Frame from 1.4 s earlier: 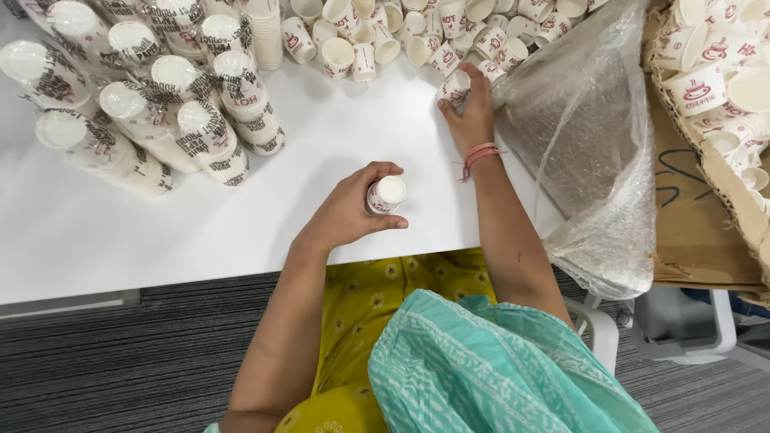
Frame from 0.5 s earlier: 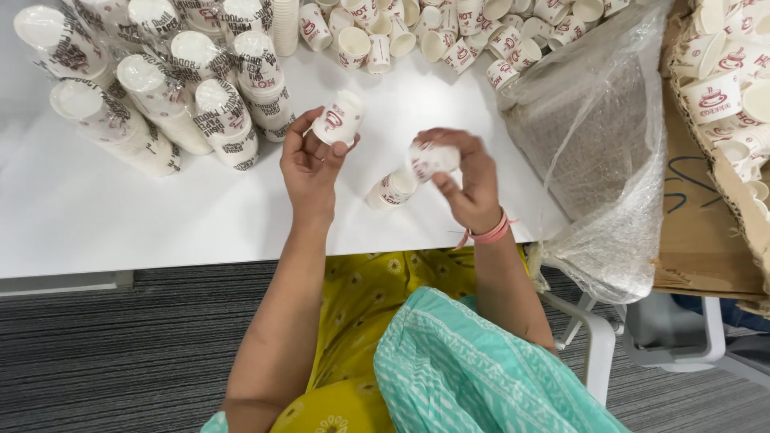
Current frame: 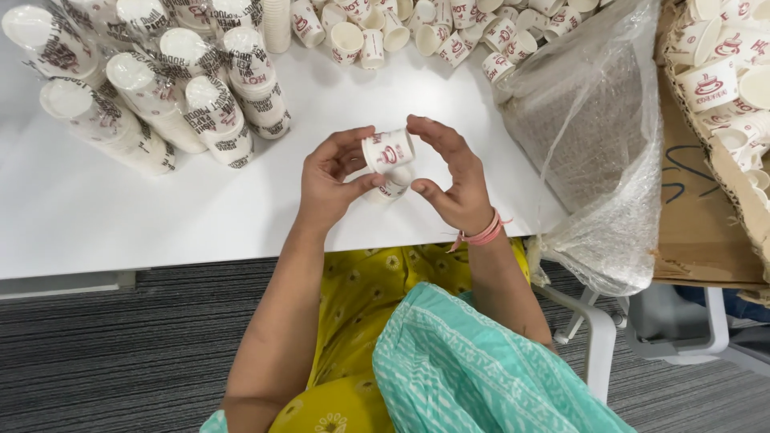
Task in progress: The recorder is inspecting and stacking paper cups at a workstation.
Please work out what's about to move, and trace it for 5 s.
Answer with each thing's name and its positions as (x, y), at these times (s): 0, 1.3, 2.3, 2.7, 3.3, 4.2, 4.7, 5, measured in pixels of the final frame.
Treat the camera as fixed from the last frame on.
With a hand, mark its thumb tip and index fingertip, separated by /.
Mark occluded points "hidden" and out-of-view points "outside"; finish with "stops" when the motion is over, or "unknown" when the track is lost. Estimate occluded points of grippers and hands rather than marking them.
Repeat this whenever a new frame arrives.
printed paper cup: (390, 149) (393, 166) hidden hidden hidden hidden hidden hidden
printed paper cup: (454, 49) (454, 49) (451, 56) (438, 83) (404, 176) hidden hidden hidden
printed paper cup: (428, 38) (428, 38) (428, 38) (428, 38) (428, 38) (429, 91) (396, 173) hidden
left hand: (384, 180)/(371, 131) (394, 194)/(366, 135) (410, 211)/(403, 172) (411, 204)/(402, 169) (407, 204)/(401, 161) (413, 206)/(402, 164) (409, 205)/(396, 160) (410, 201)/(399, 158)
right hand: (404, 185)/(415, 127) (396, 186)/(404, 141) (437, 82)/(445, 45) (428, 93)/(455, 49) (400, 197)/(394, 160) (425, 106)/(430, 67) (420, 184)/(385, 186) (429, 106)/(410, 70)

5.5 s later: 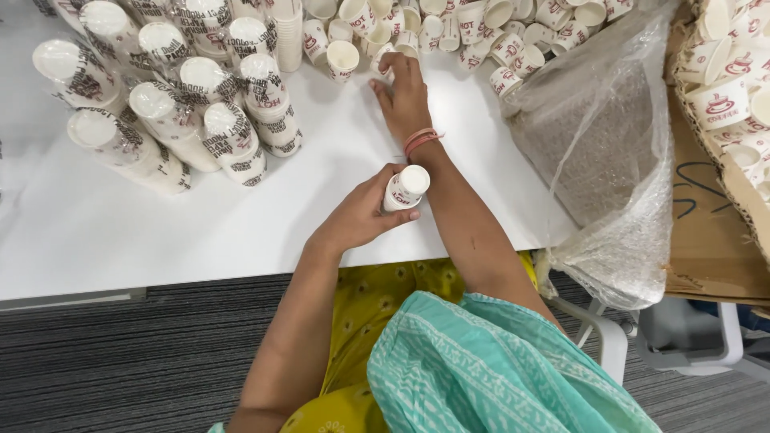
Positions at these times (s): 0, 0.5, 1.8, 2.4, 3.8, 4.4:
printed paper cup: (383, 63) (425, 177) (422, 128) (384, 145) hidden hidden
printed paper cup: (407, 45) (407, 45) (407, 45) (407, 45) (407, 45) (404, 72)
left hand: (421, 216)/(412, 175) (419, 218)/(408, 179) (396, 185)/(385, 152) (365, 170)/(358, 170) (417, 232)/(399, 141) (417, 225)/(413, 175)
right hand: (372, 80)/(382, 65) (408, 199)/(408, 166) (407, 159)/(399, 97) (388, 171)/(383, 128) (408, 127)/(404, 93) (399, 86)/(405, 76)

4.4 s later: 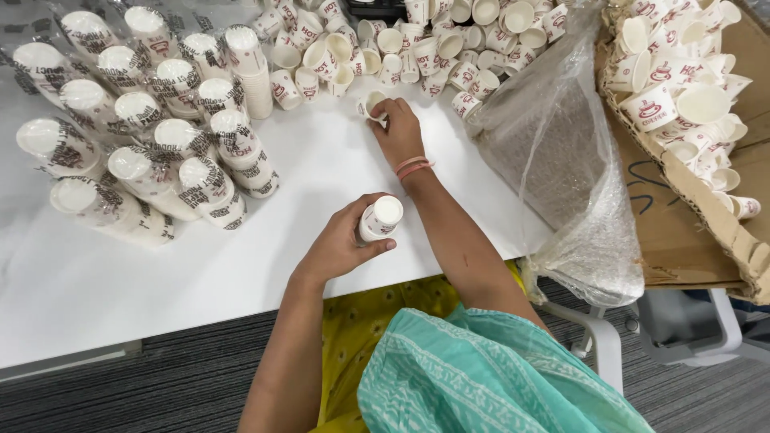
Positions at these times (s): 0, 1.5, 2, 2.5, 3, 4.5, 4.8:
stack of paper cups: (379, 220) (377, 216) (379, 219) (381, 218) (382, 220) (360, 218) (361, 213)
printed paper cup: (391, 70) (391, 70) (377, 81) (344, 136) (309, 178) (369, 212) (376, 209)
left hand: (398, 248)/(390, 200) (394, 243)/(382, 197) (395, 246)/(384, 204) (395, 245)/(385, 205) (398, 248)/(389, 200) outside outside
right hand: (371, 119)/(375, 108) (411, 130)/(400, 96) (371, 108)/(381, 96) (360, 128)/(347, 84) (317, 199)/(294, 171) (345, 222)/(369, 192) (341, 225)/(366, 192)

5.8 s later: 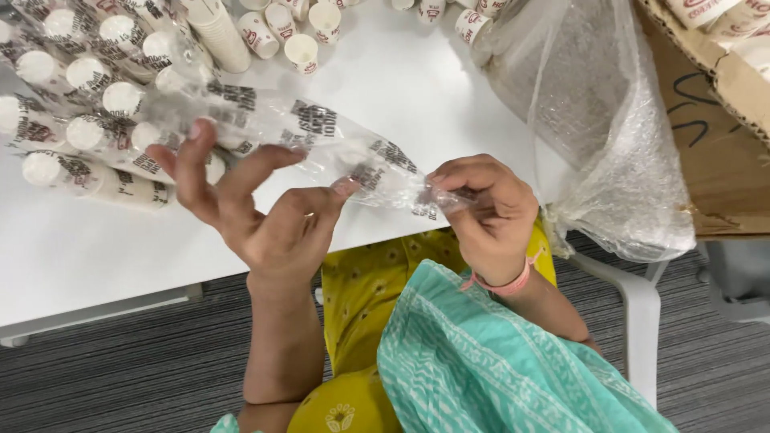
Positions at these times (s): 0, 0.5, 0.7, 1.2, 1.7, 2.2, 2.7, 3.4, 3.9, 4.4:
stack of paper cups: (359, 172) (359, 172) (359, 172) (359, 172) (359, 172) (359, 172) (359, 172) (359, 172) (324, 156) (347, 151)
clear printed plastic sleeve: (319, 138) (364, 211) (387, 294) (403, 299) (383, 285) (350, 201) (390, 95) (376, 125) (307, 126) (344, 123)
left hand: (358, 174)/(316, 211) (279, 184)/(273, 169) (319, 189)/(355, 184) (376, 192)/(378, 193) (350, 171)/(353, 166) (326, 139)/(344, 165) (343, 154)/(349, 178) (350, 171)/(338, 176) (303, 163)/(335, 126) (354, 145)/(377, 138)
right hand: (445, 200)/(441, 185) (497, 235)/(483, 203) (460, 199)/(427, 157) (389, 217)/(377, 169) (409, 181)/(424, 166) (390, 132)/(389, 132) (389, 149)/(382, 133) (391, 166)/(394, 161) (386, 152)/(379, 142) (386, 181)/(367, 146)

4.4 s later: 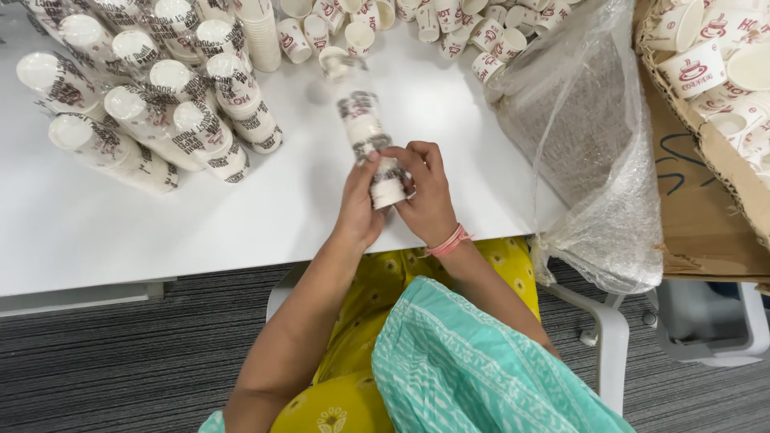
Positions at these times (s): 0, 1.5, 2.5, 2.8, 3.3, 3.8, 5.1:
stack of paper cups: (374, 156) (423, 201) (379, 178) (385, 175) (392, 176) (409, 147) (284, 98)
clear printed plastic sleeve: (365, 130) (432, 193) (386, 172) (389, 171) (395, 173) (408, 143) (284, 98)
left hand: (365, 153)/(385, 149) (336, 163)/(360, 162) (412, 190)/(396, 149) (412, 189)/(396, 147) (418, 188)/(396, 142) (354, 165)/(361, 115) (324, 159)/(295, 139)
right hand: (391, 191)/(380, 156) (457, 154)/(458, 143) (389, 198)/(384, 184) (389, 195)/(398, 165) (410, 165)/(411, 163) (437, 144)/(416, 138) unknown

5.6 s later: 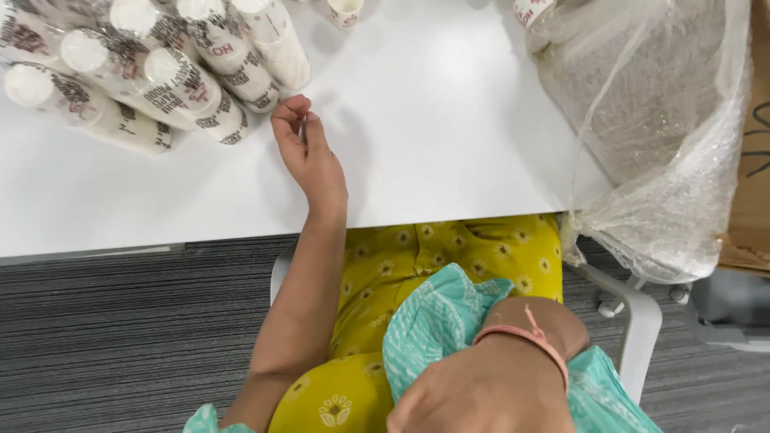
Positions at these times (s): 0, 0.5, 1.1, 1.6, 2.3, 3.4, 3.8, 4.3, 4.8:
printed paper cup: (344, 11) (344, 11) (363, 57) (349, 113) (349, 103) (367, 120) (367, 115) stops
printed paper cup: outside outside outside outside (387, 15) (372, 115) (371, 109) hidden hidden
printed paper cup: (532, 10) (532, 10) (532, 10) (532, 10) (532, 10) outside outside (371, 109) (374, 107)
left hand: (314, 118)/(303, 102) (343, 123)/(348, 117) (348, 123)/(343, 107) (371, 136)/(350, 82) (383, 137)/(342, 72) (394, 151)/(370, 82) (393, 147)/(372, 86) (394, 149)/(351, 69) (393, 140)/(377, 98)

